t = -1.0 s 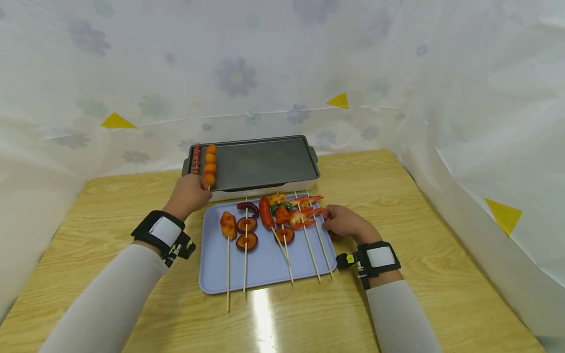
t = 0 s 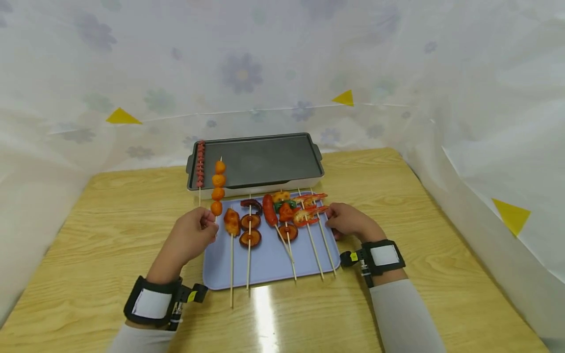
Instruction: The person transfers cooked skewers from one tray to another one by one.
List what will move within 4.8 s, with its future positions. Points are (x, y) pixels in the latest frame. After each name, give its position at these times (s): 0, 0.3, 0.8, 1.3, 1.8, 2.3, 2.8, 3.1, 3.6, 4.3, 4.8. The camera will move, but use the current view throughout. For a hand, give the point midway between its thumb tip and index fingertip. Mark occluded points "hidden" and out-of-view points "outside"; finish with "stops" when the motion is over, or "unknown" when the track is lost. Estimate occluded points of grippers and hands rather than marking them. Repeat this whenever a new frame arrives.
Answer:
orange meatball skewer: (218, 191) (219, 203) (212, 222) (217, 231) (219, 234) (225, 236) stops
left hand: (217, 224) (216, 237) (212, 255) (216, 264) (219, 267) (225, 268) (227, 259) (234, 236) (230, 222) (202, 186) (201, 196)

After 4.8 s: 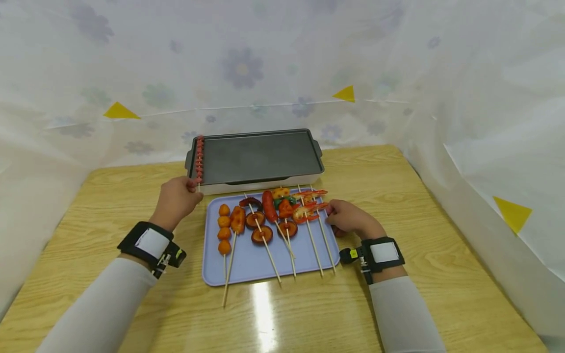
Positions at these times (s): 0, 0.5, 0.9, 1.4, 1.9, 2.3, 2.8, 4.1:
skewer of small red meat pieces: (200, 161) (199, 161) (200, 155) (197, 151) (197, 151) (204, 163) (202, 181) (208, 231)
left hand: (200, 192) (201, 196) (199, 196) (199, 196) (199, 202) (200, 213) (201, 236) (203, 281)

